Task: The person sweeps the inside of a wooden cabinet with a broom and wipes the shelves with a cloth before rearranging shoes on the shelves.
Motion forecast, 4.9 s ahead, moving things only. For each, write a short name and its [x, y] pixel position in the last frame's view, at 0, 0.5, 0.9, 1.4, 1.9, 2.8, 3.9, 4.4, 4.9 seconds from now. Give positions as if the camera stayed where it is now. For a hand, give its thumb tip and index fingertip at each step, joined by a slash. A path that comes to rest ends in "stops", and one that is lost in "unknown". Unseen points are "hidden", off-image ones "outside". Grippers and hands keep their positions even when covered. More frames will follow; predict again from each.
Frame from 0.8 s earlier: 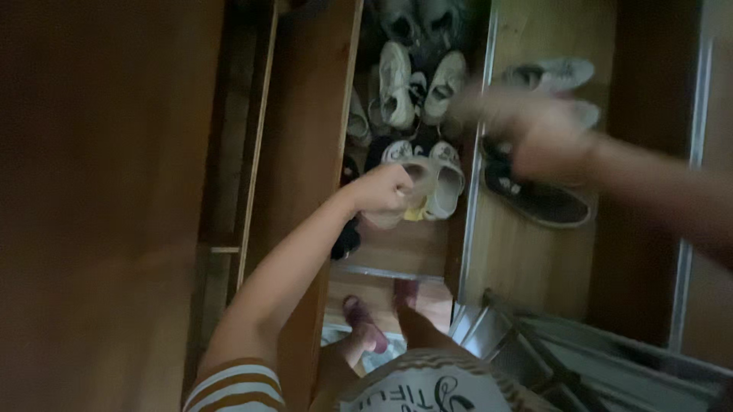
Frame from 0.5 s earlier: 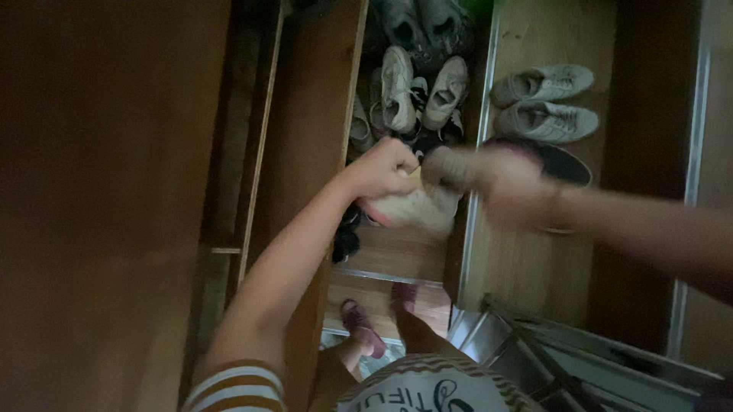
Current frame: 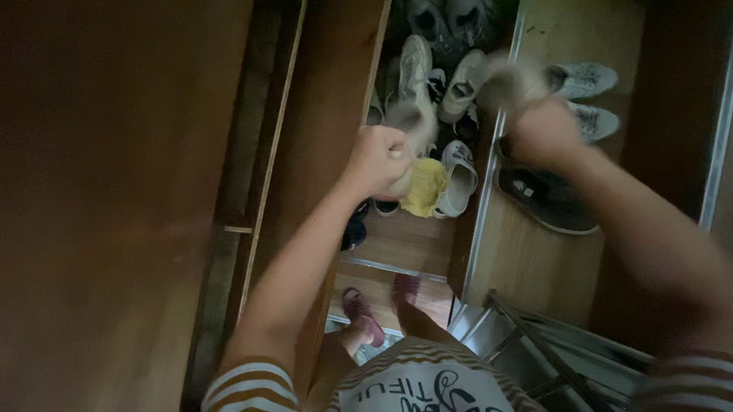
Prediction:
beige flat shoe with pink sole: [408, 140] [329, 133] [344, 188] [294, 360] [263, 407] [267, 369] [266, 365] [268, 365] [264, 386]
beige flat shoe with pink sole: [512, 88] [513, 113] [442, 160] [297, 322] [256, 379] [270, 351] [267, 346] [269, 348] [270, 360]
left hand: [408, 159]/[395, 157] [381, 156]/[380, 164] [292, 211]/[293, 215] [316, 382]/[300, 375] outside [286, 373]/[268, 379] [280, 376]/[250, 381] [274, 377]/[253, 374] [282, 399]/[268, 399]
right hand: [522, 148]/[525, 142] [475, 150]/[488, 165] [484, 174]/[471, 166] [326, 340]/[321, 319] [289, 393]/[271, 378] [286, 363]/[269, 344] [275, 359]/[263, 330] [277, 359]/[259, 334] [293, 372]/[280, 359]

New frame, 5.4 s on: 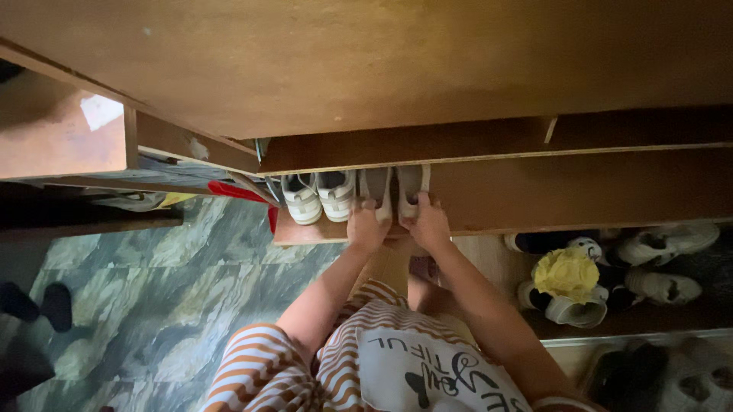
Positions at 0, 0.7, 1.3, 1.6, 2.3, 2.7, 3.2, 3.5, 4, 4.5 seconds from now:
beige flat shoe with pink sole: [376, 190] [290, 213] [279, 162] [276, 147] [285, 144] [285, 144] hidden hidden hidden hidden
beige flat shoe with pink sole: [412, 190] [346, 204] [307, 159] [313, 144] [321, 141] [321, 141] hidden hidden hidden hidden
left hand: [387, 220]/[375, 203] [299, 269]/[278, 243] [278, 167]/[257, 143] [286, 170]/[259, 149] [393, 175]/[393, 165] [567, 215]/[573, 210] [659, 301]/[675, 284] [576, 243]/[626, 230] [580, 226]/[644, 213] [586, 222]/[634, 201]
right hand: [404, 221]/[420, 196] [363, 257]/[372, 226] [309, 176]/[309, 134] [311, 174]/[327, 136] [408, 173]/[407, 170] [571, 224]/[567, 220] [662, 307]/[660, 303] [648, 310]/[645, 305] [599, 262]/[595, 257] [635, 202]/[620, 202]

